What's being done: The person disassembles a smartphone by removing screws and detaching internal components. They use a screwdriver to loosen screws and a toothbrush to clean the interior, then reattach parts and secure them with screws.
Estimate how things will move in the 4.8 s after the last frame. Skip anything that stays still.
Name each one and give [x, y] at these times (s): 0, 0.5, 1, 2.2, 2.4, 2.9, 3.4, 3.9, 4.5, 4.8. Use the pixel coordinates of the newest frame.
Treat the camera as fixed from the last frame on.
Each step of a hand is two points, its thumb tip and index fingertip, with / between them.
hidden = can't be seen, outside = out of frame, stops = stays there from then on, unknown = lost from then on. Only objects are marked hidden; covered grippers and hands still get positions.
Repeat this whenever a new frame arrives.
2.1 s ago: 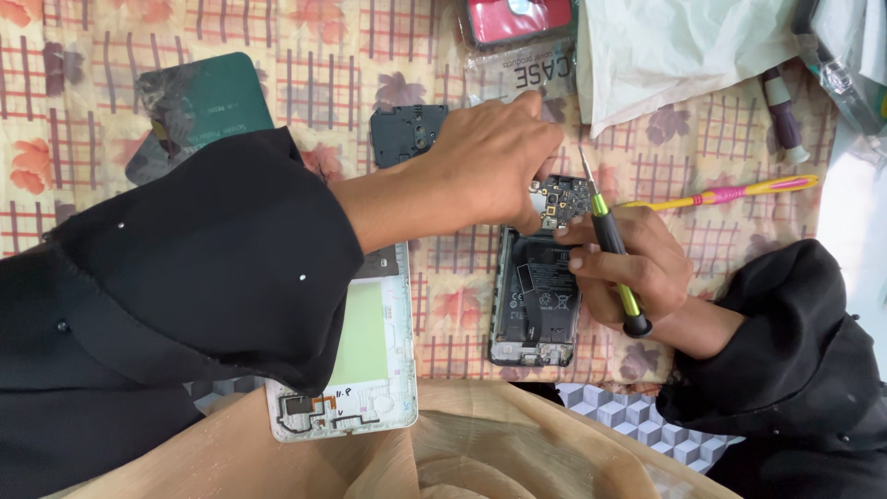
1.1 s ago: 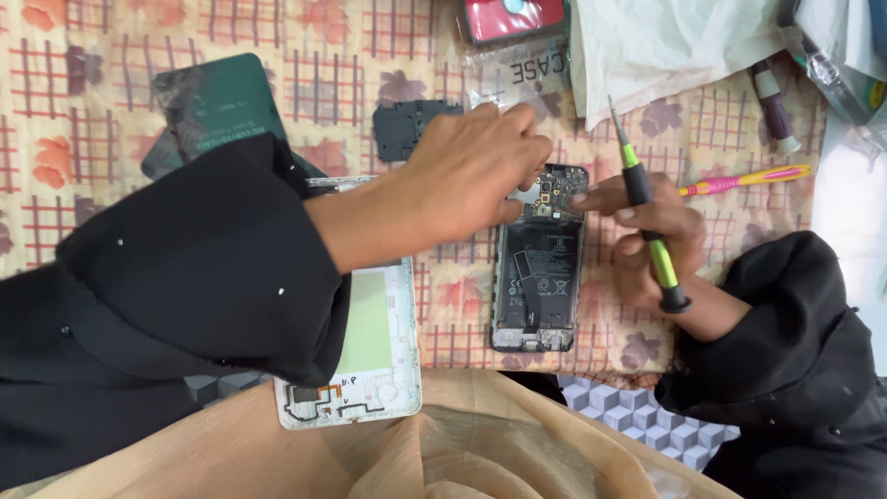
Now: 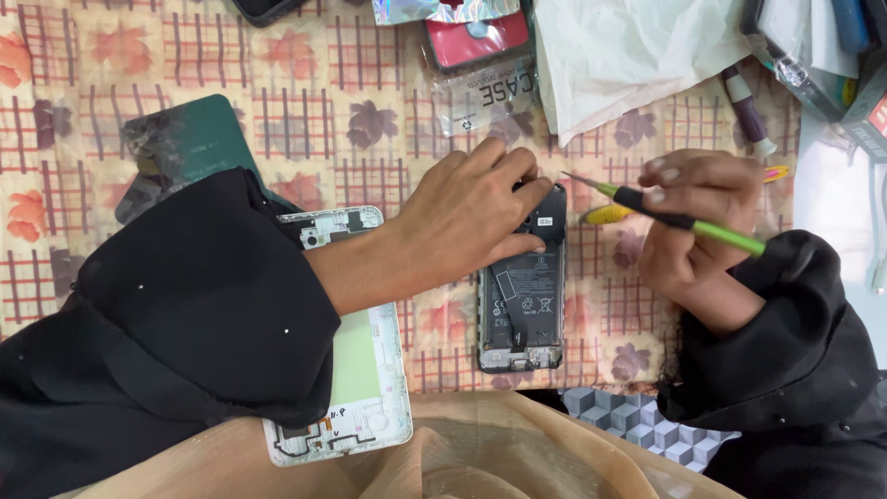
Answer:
black and green precision screwdriver: [672, 215] [662, 217] [643, 234] [616, 226] [579, 249] [612, 205] [617, 195] [621, 179] [606, 207] [619, 182]
left hand: [533, 254]/[535, 185] [528, 233]/[545, 185] [525, 225]/[551, 195] [525, 228]/[551, 199] [524, 230]/[545, 197] [524, 228]/[548, 195] [524, 226]/[540, 189] [501, 202]/[520, 172] stops
right hand: [670, 209]/[665, 196] [640, 217]/[789, 228] [727, 239]/[626, 219] [589, 224]/[617, 206] [588, 234]/[611, 252] [594, 234]/[608, 197] [585, 219]/[655, 179] [596, 198]/[713, 146] [580, 208]/[671, 186] [598, 197]/[706, 160]

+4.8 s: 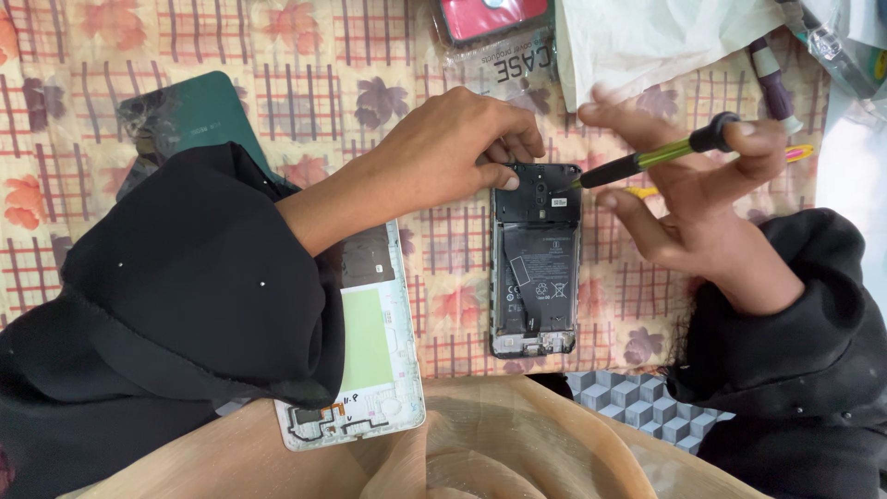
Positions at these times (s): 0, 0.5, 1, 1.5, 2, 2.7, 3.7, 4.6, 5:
black and green precision screwdriver: [638, 164] [628, 171] [683, 174] [855, 153] [721, 174] [671, 205] [628, 207] [596, 172] [606, 182]
left hand: [510, 181]/[531, 154] [507, 182]/[524, 156] [508, 191]/[523, 155] [517, 230]/[522, 162] [519, 235]/[522, 160] [506, 228]/[525, 157] [504, 230]/[520, 158] [503, 230]/[514, 164] [503, 231]/[514, 162]
right hand: [613, 179]/[738, 141] [596, 181]/[706, 141] [632, 182]/[794, 175] [742, 143]/outside [664, 180]/[851, 167] [616, 208]/[744, 202] [601, 210]/[683, 199] [592, 192]/[646, 143] [591, 198]/[661, 168]

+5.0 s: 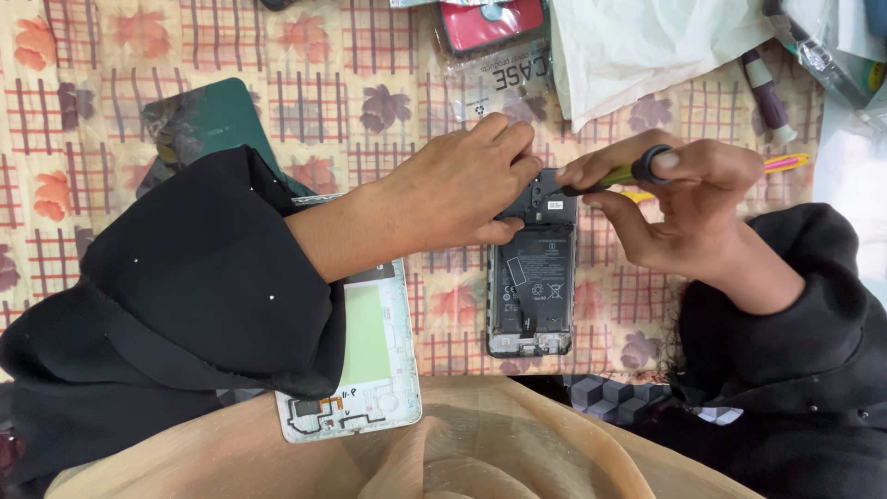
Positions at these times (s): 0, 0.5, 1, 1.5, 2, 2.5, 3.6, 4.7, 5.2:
black and green precision screwdriver: [607, 179] [618, 182] [597, 200] [613, 183] [606, 169] [609, 169] [614, 180] [689, 172] [756, 148]
left hand: [509, 231]/[520, 164] [508, 233]/[517, 168] [508, 231]/[520, 165] [507, 231]/[522, 163] [573, 431]/[604, 413] [528, 456]/[533, 435] [502, 202]/[482, 185] [498, 217]/[492, 184] [512, 185]/[504, 175]
right hand: [593, 196]/[658, 163] [606, 192]/[658, 151] [588, 215]/[649, 183] [590, 198]/[655, 165] [580, 196]/[666, 153] [597, 187]/[664, 135] [593, 201]/[656, 165] [619, 182]/[791, 169] [676, 165]/[834, 98]

